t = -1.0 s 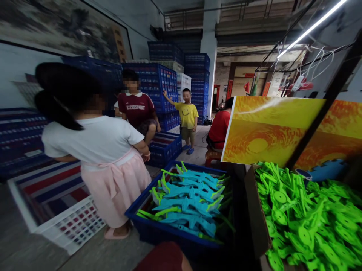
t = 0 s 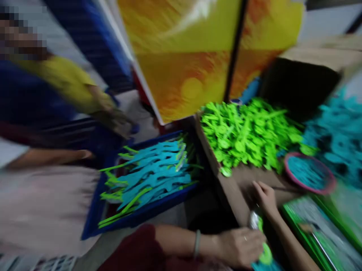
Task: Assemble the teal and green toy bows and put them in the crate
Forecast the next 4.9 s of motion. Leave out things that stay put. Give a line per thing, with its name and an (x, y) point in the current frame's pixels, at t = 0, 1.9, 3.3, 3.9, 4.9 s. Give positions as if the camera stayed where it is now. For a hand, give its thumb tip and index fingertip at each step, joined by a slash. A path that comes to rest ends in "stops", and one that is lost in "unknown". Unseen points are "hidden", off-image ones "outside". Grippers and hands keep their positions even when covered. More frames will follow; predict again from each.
small black-handled hammer: (320, 247) hidden (290, 182) stops

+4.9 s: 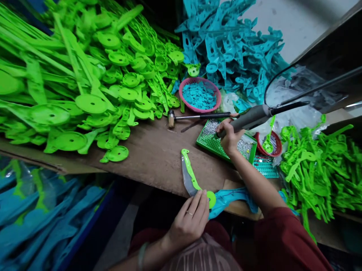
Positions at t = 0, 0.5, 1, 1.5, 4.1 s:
teal toy bow with green limb: (233, 196) (229, 196) (219, 200) (228, 195) (229, 195)
grey electric screwdriver: (246, 120) (246, 122) (203, 127) (250, 121) (262, 149)
right hand: (226, 121)/(227, 119) (223, 122)/(226, 118) (176, 135)/(185, 129) (213, 125)/(216, 118) (213, 146)/(215, 140)

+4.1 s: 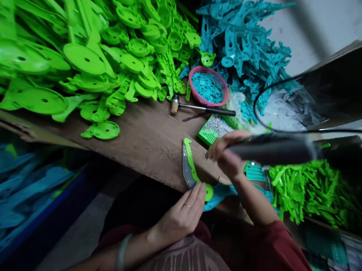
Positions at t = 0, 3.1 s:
teal toy bow with green limb: (226, 191) (222, 183)
grey electric screwdriver: (269, 149) (309, 172)
left hand: (200, 208)/(206, 193) (213, 209)/(221, 189)
right hand: (227, 137)/(227, 133) (249, 240)/(256, 240)

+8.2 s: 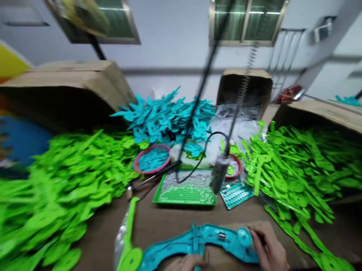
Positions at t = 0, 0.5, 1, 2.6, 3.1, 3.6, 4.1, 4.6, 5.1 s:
teal toy bow with green limb: (189, 241) (192, 234) (193, 225) (192, 230) stops
right hand: (248, 233)/(244, 229) (263, 247)/(256, 243) (242, 237)/(238, 232) unknown

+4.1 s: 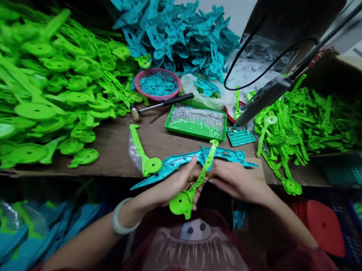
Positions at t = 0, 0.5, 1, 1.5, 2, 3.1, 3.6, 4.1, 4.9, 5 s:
green plastic bow limb: (197, 183) (186, 184) (186, 198) (187, 201) (187, 205) (196, 194) (200, 160) (211, 168) (210, 153) (209, 155)
thin red and black wire: hidden hidden hidden hidden hidden (213, 170) (219, 172) (223, 173) (225, 172) (226, 174)
left hand: (200, 157)/(209, 186) (198, 190)/(198, 194) (203, 203)/(197, 208) (205, 202)/(199, 205) (205, 209)/(196, 211) (208, 195)/(198, 199) (205, 166)/(201, 170) (211, 180)/(211, 180) (213, 165)/(209, 165) (213, 165)/(209, 166)
right hand: (209, 182)/(207, 183) (208, 180)/(207, 180) (204, 190)/(201, 188) (203, 192)/(205, 191) (206, 199)/(205, 199) (216, 183)/(212, 184) (229, 181)/(226, 186) (232, 165)/(237, 177) (243, 180)/(244, 191) (244, 179)/(244, 189)

